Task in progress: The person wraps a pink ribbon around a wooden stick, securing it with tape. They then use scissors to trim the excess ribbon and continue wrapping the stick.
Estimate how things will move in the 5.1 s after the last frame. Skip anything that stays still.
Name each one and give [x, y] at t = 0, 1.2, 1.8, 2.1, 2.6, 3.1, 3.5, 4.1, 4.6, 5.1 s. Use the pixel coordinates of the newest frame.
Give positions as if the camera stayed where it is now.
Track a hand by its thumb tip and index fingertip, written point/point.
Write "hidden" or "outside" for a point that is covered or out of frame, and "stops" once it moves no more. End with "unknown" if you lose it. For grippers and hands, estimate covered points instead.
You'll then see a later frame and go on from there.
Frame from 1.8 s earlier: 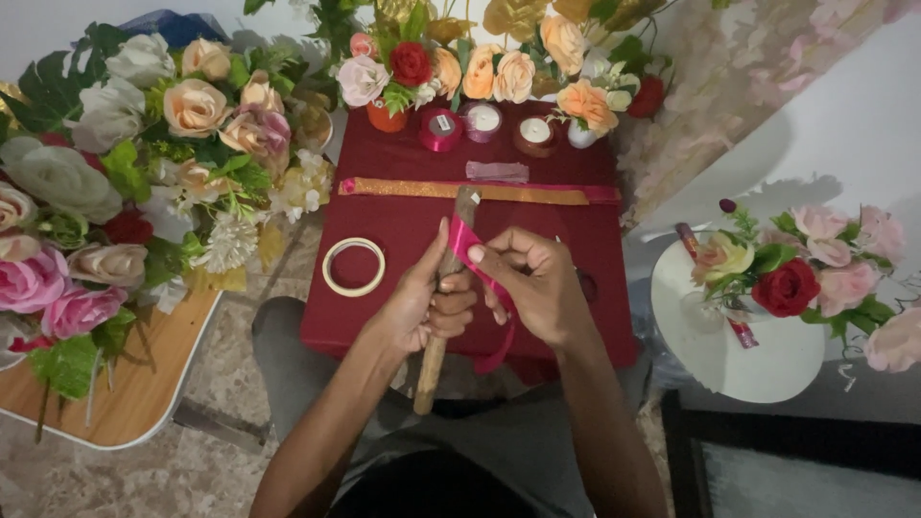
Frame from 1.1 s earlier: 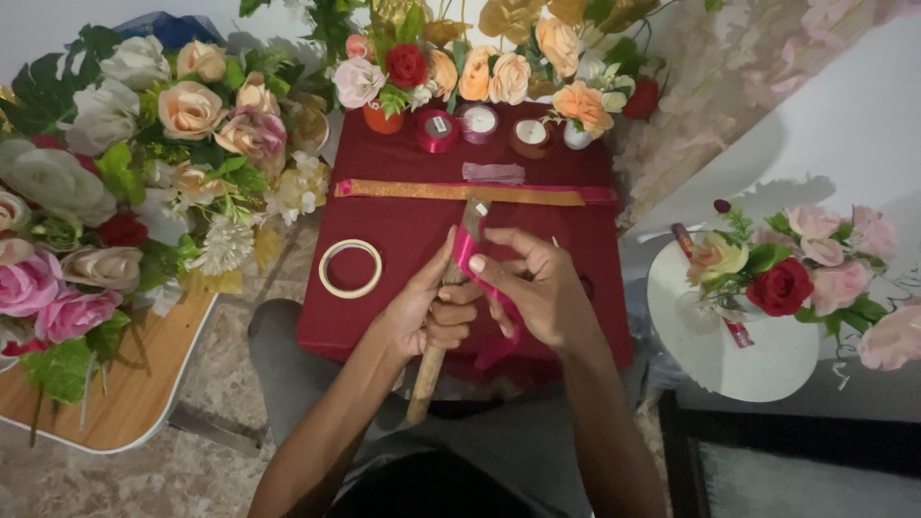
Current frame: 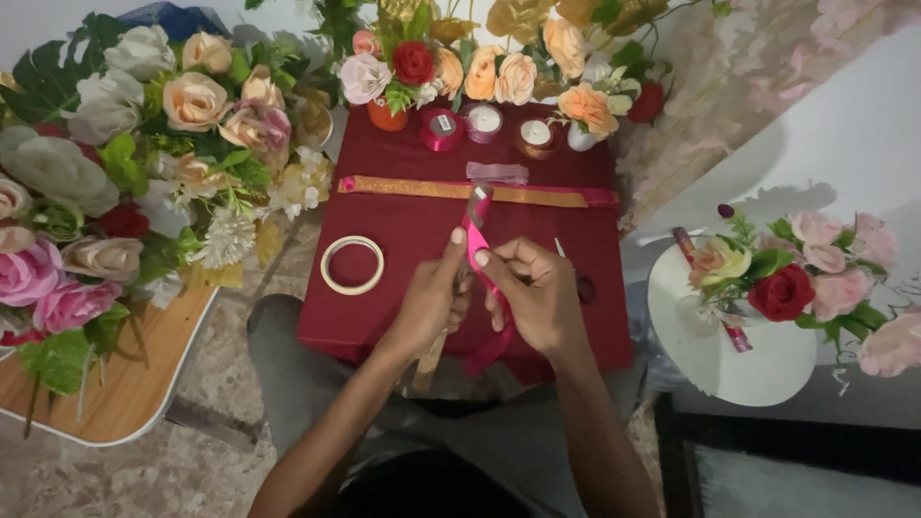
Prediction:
left hand: [463, 228]/[466, 290] [451, 218]/[459, 290] [457, 228]/[457, 297] [459, 234]/[457, 302] [474, 242]/[476, 303] [462, 231]/[459, 295] [460, 229]/[459, 295] [456, 233]/[456, 299] [459, 233]/[457, 306] [471, 244]/[474, 301]

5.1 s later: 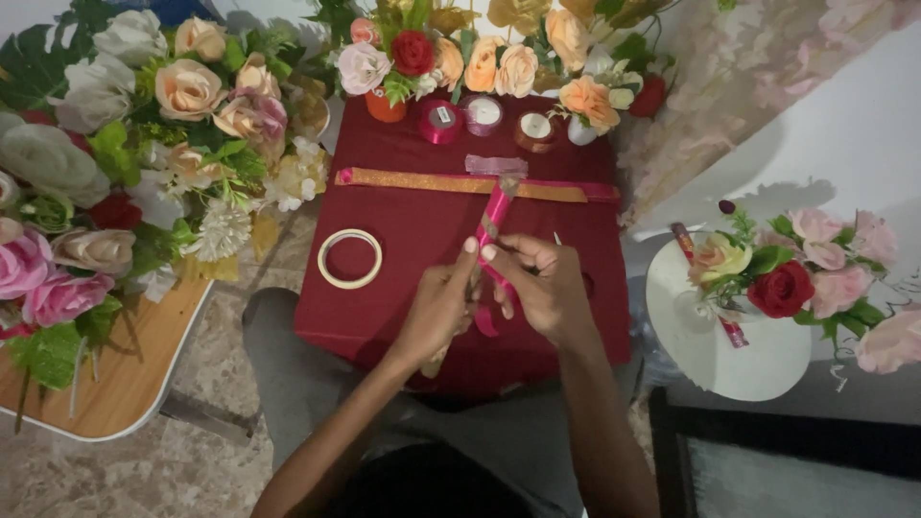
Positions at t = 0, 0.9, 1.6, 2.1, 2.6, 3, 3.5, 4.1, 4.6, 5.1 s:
wooden stick: [469, 278] [457, 273] [462, 274] [473, 270] [460, 262] [459, 257] [460, 260] [464, 263] [465, 266] [473, 256]
pink satin ribbon strip: [485, 262] [474, 254] [473, 256] [478, 255] [473, 249] [472, 245] [471, 246] [471, 247] [473, 248] [482, 236]
left hand: [472, 239]/[475, 296] [458, 222]/[460, 289] [457, 224]/[458, 292] [469, 230]/[484, 299] [454, 227]/[466, 285] [453, 221]/[466, 282] [454, 218]/[463, 285] [452, 217]/[458, 289] [456, 221]/[456, 291] [471, 234]/[478, 295]

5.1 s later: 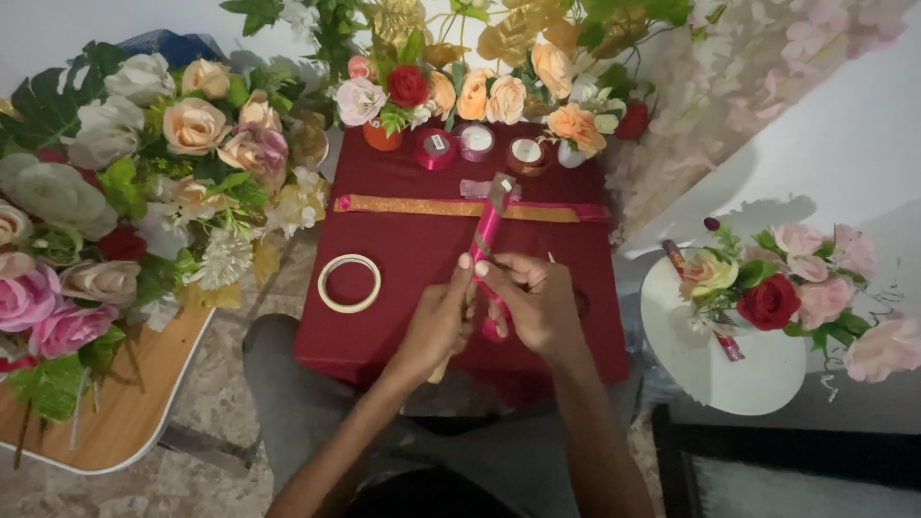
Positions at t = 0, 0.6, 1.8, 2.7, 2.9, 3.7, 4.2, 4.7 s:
left hand: [467, 256]/[475, 315] [454, 245]/[460, 306] [454, 243]/[455, 311] [471, 255]/[483, 312] [469, 259]/[478, 317] [463, 247]/[462, 312] stops

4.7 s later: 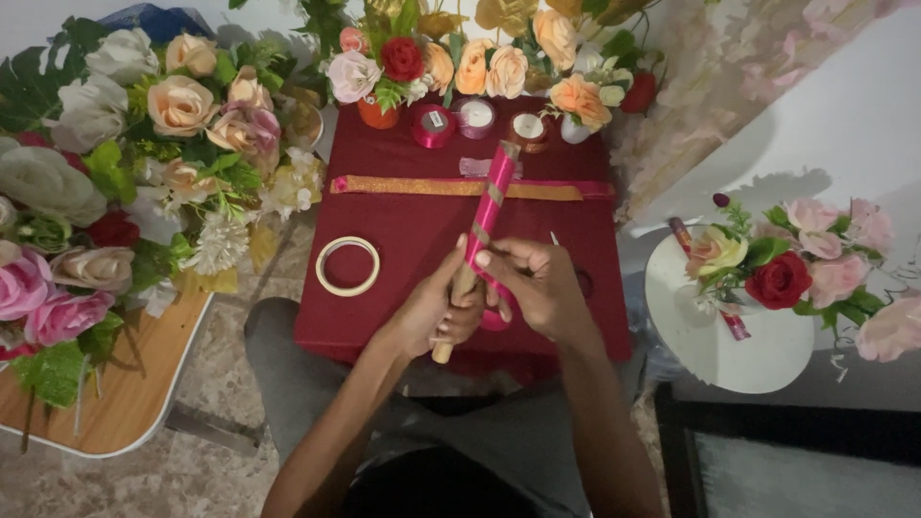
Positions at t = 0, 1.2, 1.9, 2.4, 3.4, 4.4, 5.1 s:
wooden stick: [475, 252] [467, 239] [469, 241] [471, 246] [471, 239] [467, 235] [473, 239]

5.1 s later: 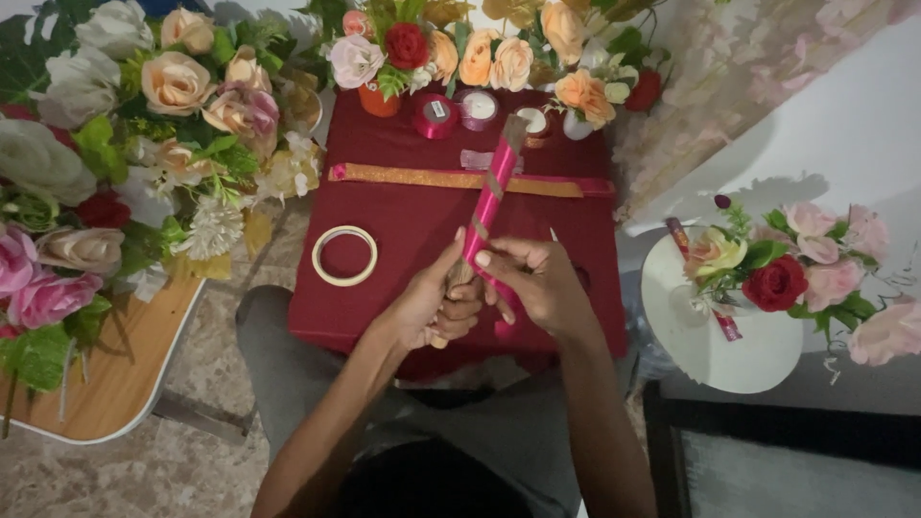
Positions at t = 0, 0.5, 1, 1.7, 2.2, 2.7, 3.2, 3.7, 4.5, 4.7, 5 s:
wooden stick: [476, 233] [486, 225] [483, 223] [469, 216] [472, 215] [481, 221] [490, 216] [477, 209] [475, 207] [477, 209] [485, 212]
pink satin ribbon strip: [479, 223] [488, 217] [484, 216] [471, 210] [474, 209] [484, 214] [492, 209] [476, 206] [476, 203] [478, 204] [486, 208]
left hand: [457, 225]/[455, 292] [473, 235]/[482, 294] [468, 232]/[474, 293] [453, 217]/[457, 284] [451, 219]/[453, 286] [456, 228]/[452, 292] [476, 237]/[486, 297] [458, 229]/[465, 285] [453, 219]/[454, 285] [452, 223]/[455, 288] [456, 228]/[457, 292]

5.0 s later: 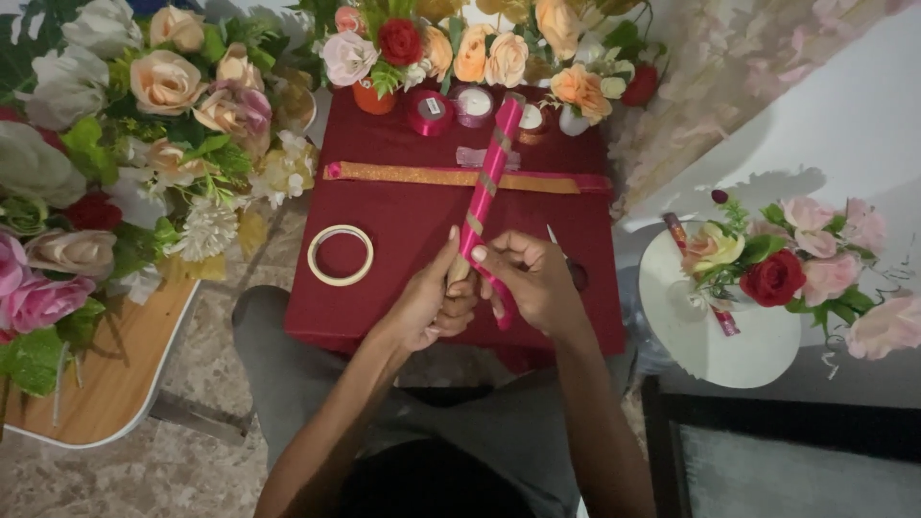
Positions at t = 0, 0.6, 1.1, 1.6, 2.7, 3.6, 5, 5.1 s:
wooden stick: [479, 209] [484, 207] [477, 205] [464, 197] [475, 204] [485, 197] [474, 190] [477, 193]
left hand: [451, 225]/[452, 290] [458, 228]/[473, 285] [457, 232]/[469, 292] [445, 223]/[459, 281] [445, 220]/[452, 290] [461, 233]/[479, 291] [448, 218]/[456, 284] [448, 220]/[457, 287]
right hand: [476, 250]/[473, 261] [474, 247]/[469, 246] [469, 245]/[465, 243] [469, 247]/[464, 261] [471, 253]/[472, 247] [474, 242]/[469, 245] [468, 247]/[466, 260] [470, 250]/[468, 260]

